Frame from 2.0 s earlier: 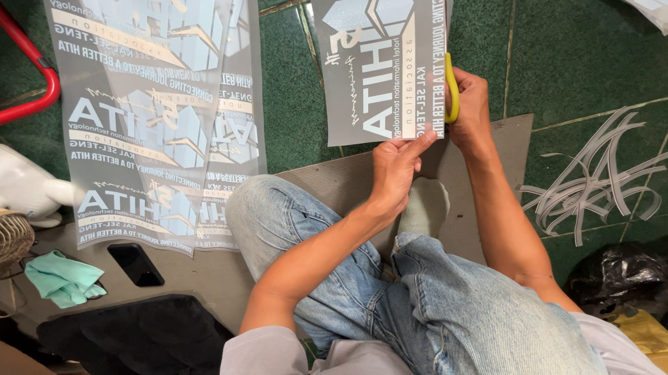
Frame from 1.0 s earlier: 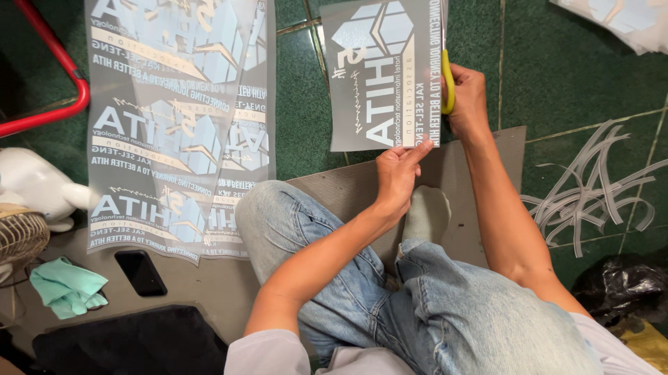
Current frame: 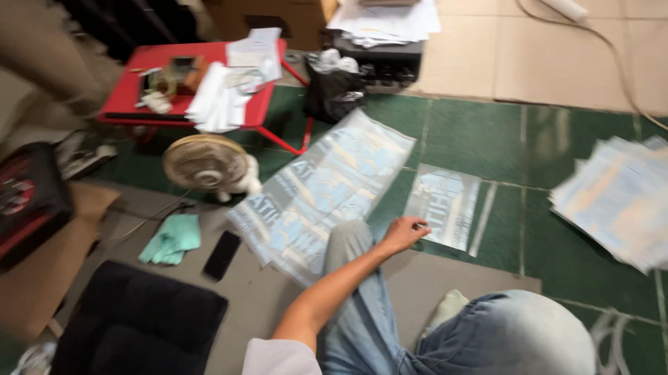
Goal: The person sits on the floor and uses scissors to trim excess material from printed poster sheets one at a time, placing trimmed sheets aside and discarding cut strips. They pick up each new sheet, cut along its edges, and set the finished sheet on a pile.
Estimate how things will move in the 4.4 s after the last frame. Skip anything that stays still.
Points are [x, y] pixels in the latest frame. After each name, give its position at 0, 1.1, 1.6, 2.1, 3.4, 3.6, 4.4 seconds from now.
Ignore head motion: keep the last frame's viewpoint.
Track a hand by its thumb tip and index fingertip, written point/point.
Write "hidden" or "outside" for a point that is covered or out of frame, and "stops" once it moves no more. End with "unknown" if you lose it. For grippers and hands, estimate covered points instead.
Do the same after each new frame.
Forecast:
left hand: [431, 230]/[428, 223] [393, 227]/[385, 224] [394, 228]/[386, 226] [391, 229]/[384, 225] [392, 234]/[383, 233] stops
right hand: [503, 297]/[541, 289] [459, 245]/[468, 223] [459, 246]/[463, 230] [453, 243]/[458, 224] [444, 248]/[470, 233] [454, 244]/[469, 230] [467, 254]/[479, 234]

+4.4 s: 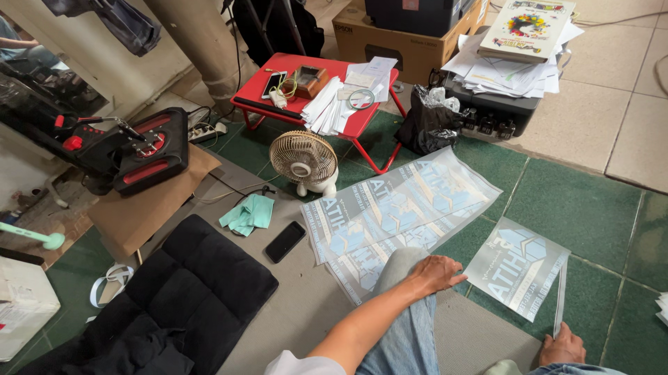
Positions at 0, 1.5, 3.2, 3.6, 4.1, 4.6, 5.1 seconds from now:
thin translucent offcut strip: [561, 297] [569, 313] [601, 351] outside hidden hidden hidden
left hand: [465, 277]/[456, 271] [463, 288]/[458, 282] [453, 300]/[447, 297] [451, 298]/[447, 290] [449, 309]/[445, 301] [455, 307]/[448, 299] [460, 295]/[451, 289]
right hand: [543, 328]/[564, 311] [587, 343]/[596, 339] outside outside outside [549, 359]/[539, 355] [543, 318]/[541, 319]

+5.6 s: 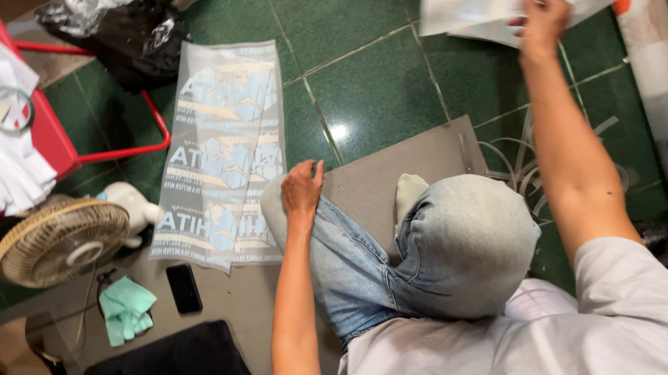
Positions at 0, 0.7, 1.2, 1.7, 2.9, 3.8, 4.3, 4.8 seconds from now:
yellow-handled scissors: [467, 158] [467, 158] [467, 158] [471, 157] [429, 106] [399, 92] [398, 87] [396, 79]
translucent HITA print sheet: [214, 156] [214, 156] [225, 143] [230, 136] [344, 76] [348, 75] [351, 77] [351, 80]
left hand: [321, 162]/[313, 163] [303, 151]/[301, 149] [272, 128]/[245, 113] [255, 119]/[250, 114] [379, 105]/[384, 111] [383, 94]/[385, 97] [383, 98]/[387, 102] [388, 104]/[391, 109]
right hand: outside [498, 171]/[505, 161] [475, 208]/[489, 191] [473, 198]/[491, 184] [438, 153]/[428, 158] [397, 135]/[395, 137] [395, 134]/[396, 137] [394, 126]/[396, 131]

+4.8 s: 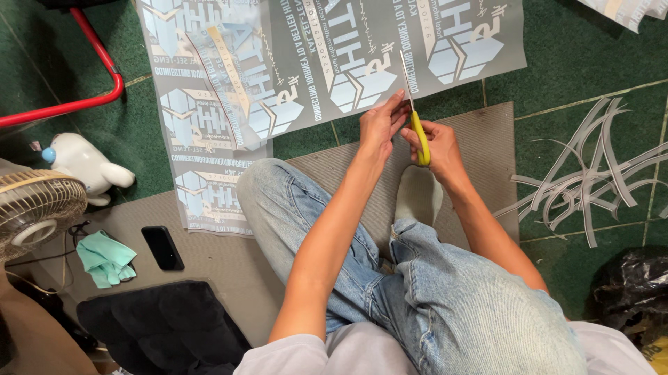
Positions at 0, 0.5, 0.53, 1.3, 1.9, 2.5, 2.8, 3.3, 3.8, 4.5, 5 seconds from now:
yellow-handled scissors: [414, 116] [416, 102] [416, 101] [414, 74] [408, 47] [417, 27] [434, 14] [459, 103] [416, 134] [416, 128] [415, 116]
translucent HITA print sheet: [355, 57] [358, 61] [358, 61] [365, 66] [365, 61] [313, 69] [342, 62] [384, 33] [387, 40] stops
left hand: [401, 92]/[404, 96] [401, 98]/[404, 107] [401, 99]/[404, 108] [406, 106]/[407, 116] [406, 108]/[407, 116] [408, 100]/[409, 108] [371, 100]/[387, 100] [379, 85]/[381, 82] [393, 86]/[389, 85] [394, 90]/[394, 90] [398, 94]/[398, 93]
right hand: [404, 132]/[405, 135] [405, 118]/[403, 119] [406, 116]/[403, 118] [404, 86]/[400, 87] [391, 53]/[390, 54] [392, 31]/[394, 24] [414, 33]/[419, 2] [443, 115]/[446, 108] [409, 148]/[406, 146] [405, 142]/[404, 140] [404, 132]/[404, 131]

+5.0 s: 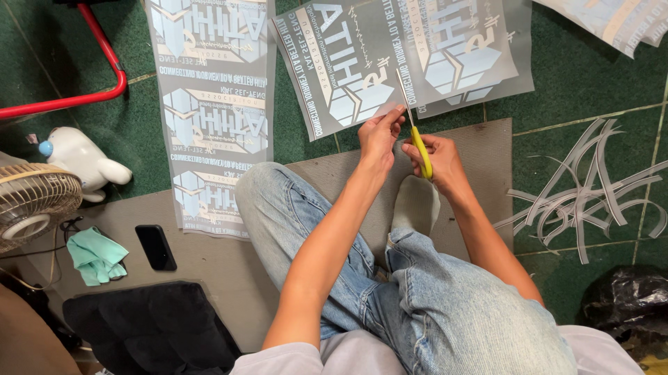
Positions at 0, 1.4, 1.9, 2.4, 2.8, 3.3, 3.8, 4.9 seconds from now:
yellow-handled scissors: [415, 132] [410, 96] [399, 70] [382, 43] [430, 90] [448, 210] [459, 253] [459, 253]
translucent HITA print sheet: [395, 60] [389, 62] [371, 60] [344, 79] [325, 87] [310, 103] stops
single-logo translucent printed sheet: [478, 63] [478, 63] [478, 63] [478, 63] [478, 63] [478, 63] [478, 63] [433, 41]
single-logo translucent printed sheet: hidden hidden hidden [427, 40] [427, 40] [427, 40] [427, 40] [424, 24]
left hand: [399, 109]/[399, 108] [401, 115]/[399, 119] [402, 118]/[402, 122] [399, 129]/[400, 131] [383, 124]/[384, 124] [356, 132]/[366, 129] [257, 174]/[240, 154] [244, 160]/[232, 142]
right hand: [405, 147]/[404, 145] [405, 111]/[402, 110] [395, 89]/[392, 90] [372, 61]/[372, 57] [420, 109]/[444, 87] [435, 224]/[447, 220] [466, 113]/[470, 108] [470, 37]/[490, 25]

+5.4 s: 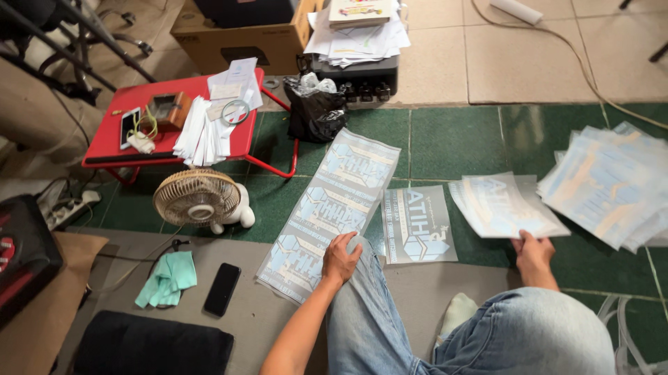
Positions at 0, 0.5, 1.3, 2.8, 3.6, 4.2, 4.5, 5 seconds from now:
yellow-handled scissors: [537, 346] [537, 346] [537, 346] [537, 346] [537, 346] [549, 349] [541, 343] [534, 287]
translucent HITA print sheet: [417, 224] [417, 224] [417, 224] [418, 238] [421, 234] [453, 213] [444, 208] [443, 218]
single-logo translucent printed sheet: [516, 206] [545, 202] [598, 195] hidden hidden hidden hidden hidden
single-logo translucent printed sheet: [501, 206] [528, 199] [587, 198] hidden hidden hidden hidden hidden
left hand: [360, 245]/[355, 233] [347, 258]/[344, 245] [354, 251]/[349, 238] [398, 242]/[374, 223] [404, 242]/[396, 229] [464, 188]/[470, 190] [493, 207]/[494, 206] [468, 259]/[471, 271]
right hand: [519, 222]/[529, 213] [567, 229]/[570, 222] [492, 255]/[491, 261] outside outside outside outside [513, 338]/[510, 330]

